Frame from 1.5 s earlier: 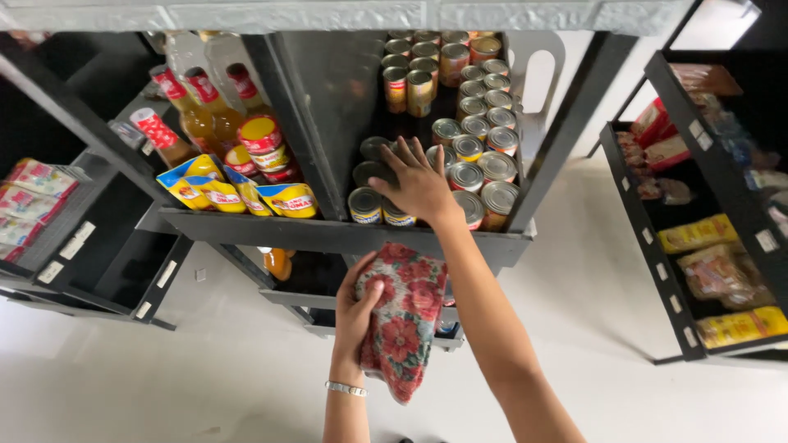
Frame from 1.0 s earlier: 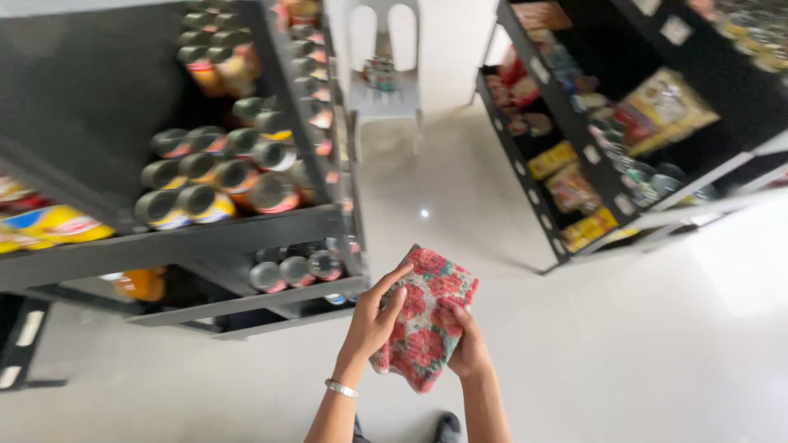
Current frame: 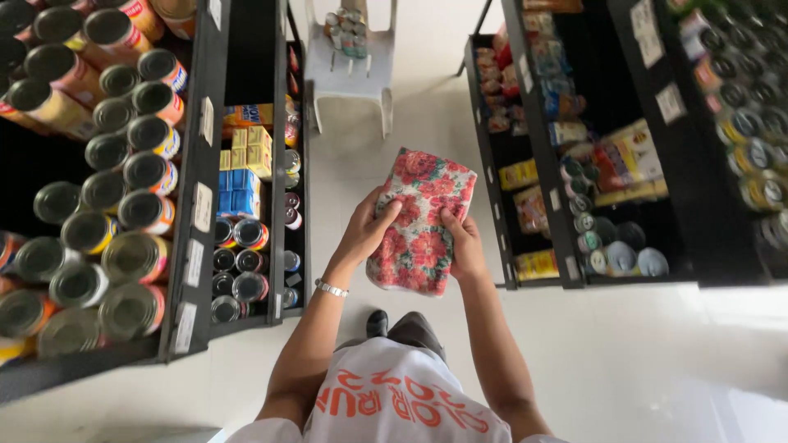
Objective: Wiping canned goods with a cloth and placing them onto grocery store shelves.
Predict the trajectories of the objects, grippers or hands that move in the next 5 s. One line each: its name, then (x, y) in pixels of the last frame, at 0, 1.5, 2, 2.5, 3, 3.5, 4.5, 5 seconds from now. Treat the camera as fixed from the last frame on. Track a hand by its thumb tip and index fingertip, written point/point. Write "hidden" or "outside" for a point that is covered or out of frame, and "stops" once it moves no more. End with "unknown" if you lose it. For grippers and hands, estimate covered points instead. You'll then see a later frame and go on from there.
floral cloth: (421, 221) outside outside outside outside outside stops
left hand: (402, 203)/(406, 203) outside outside outside outside outside/(146, 12) outside outside
right hand: (445, 208)/(444, 215) outside outside outside outside outside outside outside

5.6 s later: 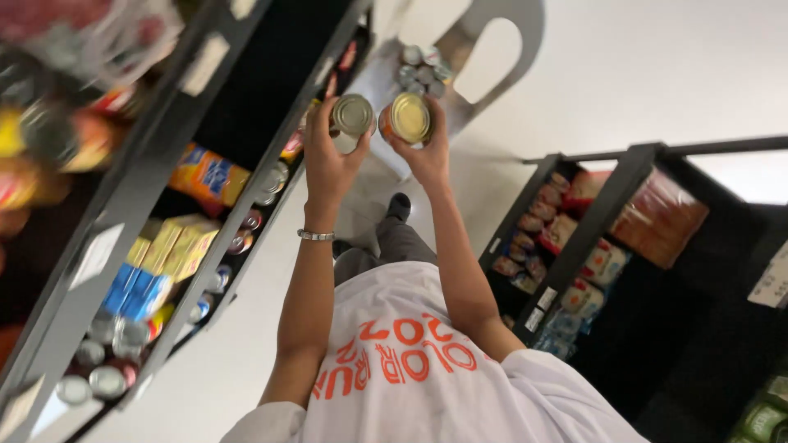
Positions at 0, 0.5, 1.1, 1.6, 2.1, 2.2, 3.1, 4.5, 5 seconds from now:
wide orange can with gold lid: (406, 118) (449, 119) (443, 115) stops
small yellow can with red logo: (352, 116) (409, 99) (408, 110) (402, 107) stops
left hand: (369, 129)/(336, 95) (418, 106)/(411, 81) (419, 115)/(408, 100) (391, 144)/(378, 134) (210, 227)/(179, 221) (136, 282)/(103, 286) outside (6, 263)/outside (0, 278)/outside
right hand: (387, 138)/(428, 96) (437, 113)/(466, 110) (435, 118)/(459, 102) (395, 177)/(403, 167) (221, 210)/(213, 199) (167, 234)/(148, 225) outside (22, 231)/outside outside

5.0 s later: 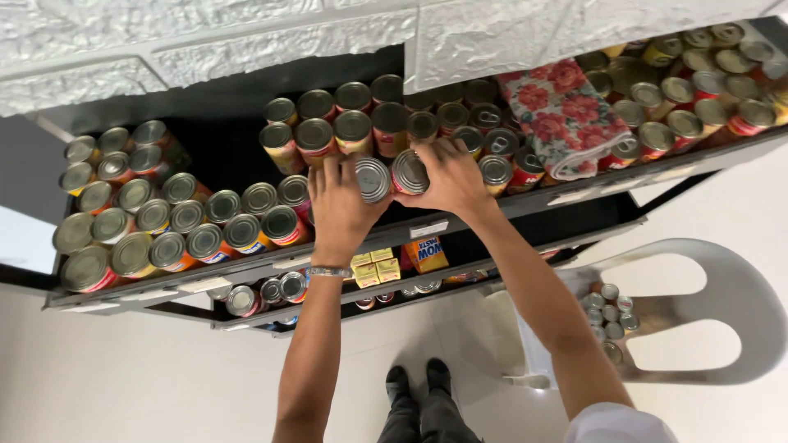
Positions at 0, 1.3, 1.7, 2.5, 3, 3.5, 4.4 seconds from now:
tall orange and yellow can: (369, 181) (596, 308) (585, 302) (587, 303) (587, 303) hidden hidden
tall orange can: (410, 172) (633, 362) (596, 348) (599, 341) (599, 341) hidden hidden
small orange can: hidden (632, 392) (609, 368) (575, 332) (571, 315) hidden hidden
left hand: (390, 205)/(356, 159) (601, 323)/(599, 296) (582, 315)/(590, 293) (556, 355)/(561, 332) (557, 326)/(563, 307) (576, 305)/(579, 285) (278, 290)/(227, 252)
right hand: (398, 191)/(410, 144) (617, 366)/(650, 362) (583, 353)/(605, 340) (577, 323)/(592, 322) (566, 324)/(570, 319) (611, 315)/(622, 296) (337, 242)/(345, 191)

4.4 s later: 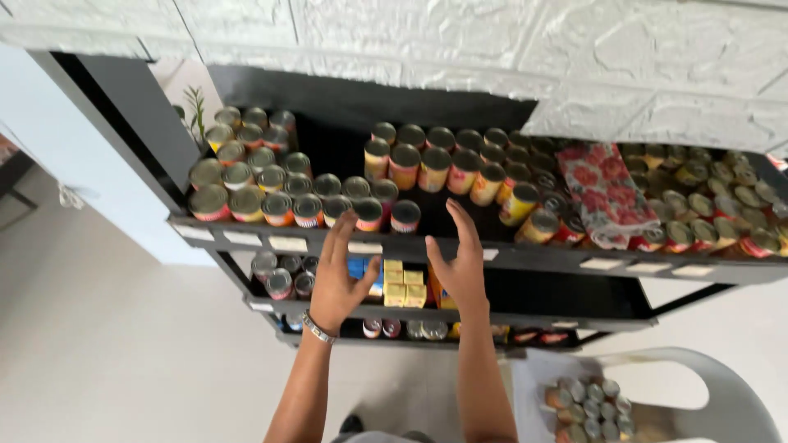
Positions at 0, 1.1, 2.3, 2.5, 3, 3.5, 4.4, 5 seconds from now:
pair of slim yellow and orange cans: (379, 151) (379, 151) (384, 138) (384, 139) (380, 140) (370, 140) (366, 131) (384, 160)
tall orange can with red band: (404, 165) (404, 165) (403, 162) (402, 163) (400, 163) (402, 161) (397, 165) (459, 196)
left hand: (378, 257)/(359, 217) (389, 214)/(374, 180) (395, 162)/(388, 146) (386, 162)/(380, 140) (380, 161)/(380, 137) (389, 171)/(383, 138) (384, 157)/(381, 129) (389, 187)/(402, 152)
right hand: (429, 236)/(447, 201) (411, 202)/(421, 176) (408, 169)/(403, 146) (411, 178)/(404, 146) (411, 169)/(407, 146) (404, 174)/(403, 149) (388, 173)/(392, 150) (447, 208)/(467, 168)

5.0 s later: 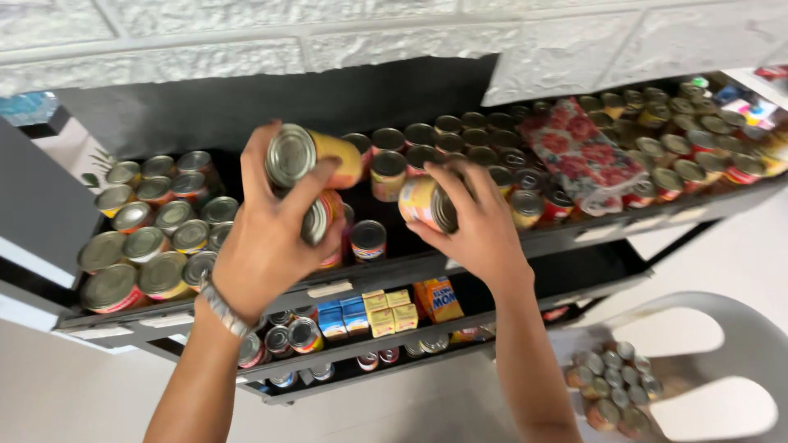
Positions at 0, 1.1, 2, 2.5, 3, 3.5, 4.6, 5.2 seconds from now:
pair of slim yellow and orange cans: (314, 182) (699, 312) (643, 330) (636, 334) (629, 339) (640, 327) stops
tall orange can with red band: (427, 203) (729, 429) (674, 406) (670, 406) (670, 407) (665, 395) stops
left hand: (333, 216)/(336, 165) (675, 340)/(696, 315) (626, 352)/(642, 339) (613, 352)/(635, 345) (618, 348)/(621, 336) (610, 371)/(604, 345) (379, 364)/(360, 329) (452, 201)/(439, 168)
right hand: (415, 222)/(428, 166) (728, 419)/(754, 428) (663, 404)/(685, 403) (662, 409)/(688, 405) (662, 413)/(687, 412) (625, 427)/(657, 422) (451, 285)/(454, 250) (469, 192)/(469, 166)

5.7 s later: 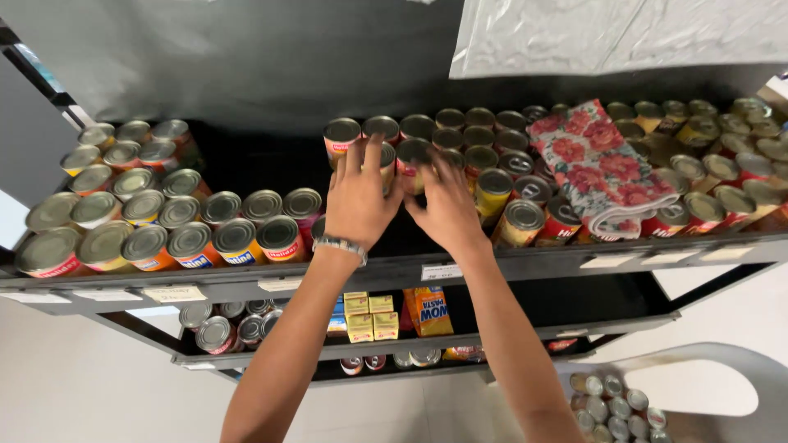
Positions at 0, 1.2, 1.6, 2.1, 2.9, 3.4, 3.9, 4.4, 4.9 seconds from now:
tall yellow can: (379, 164) (372, 165) (362, 164) (368, 174) (638, 378) (647, 417) (613, 390) (598, 389) (610, 390)
tall pink and orange can: (412, 164) (411, 165) (411, 169) (409, 180) (657, 406) outside outside (594, 441) (618, 436)
slim yellow-orange can: (448, 164) hidden hidden hidden hidden outside outside outside outside
left hand: (399, 180)/(380, 132) (382, 152)/(378, 153) (382, 162)/(380, 154) (377, 170)/(380, 159) (603, 408)/(610, 340) (627, 433)/(623, 394) (592, 404)/(594, 373) (578, 403)/(575, 370) outside
right hand: (407, 199)/(415, 163) (427, 188)/(422, 163) (414, 196)/(415, 139) (401, 204)/(415, 158) (629, 425)/(706, 393) outside outside outside/(614, 442) outside

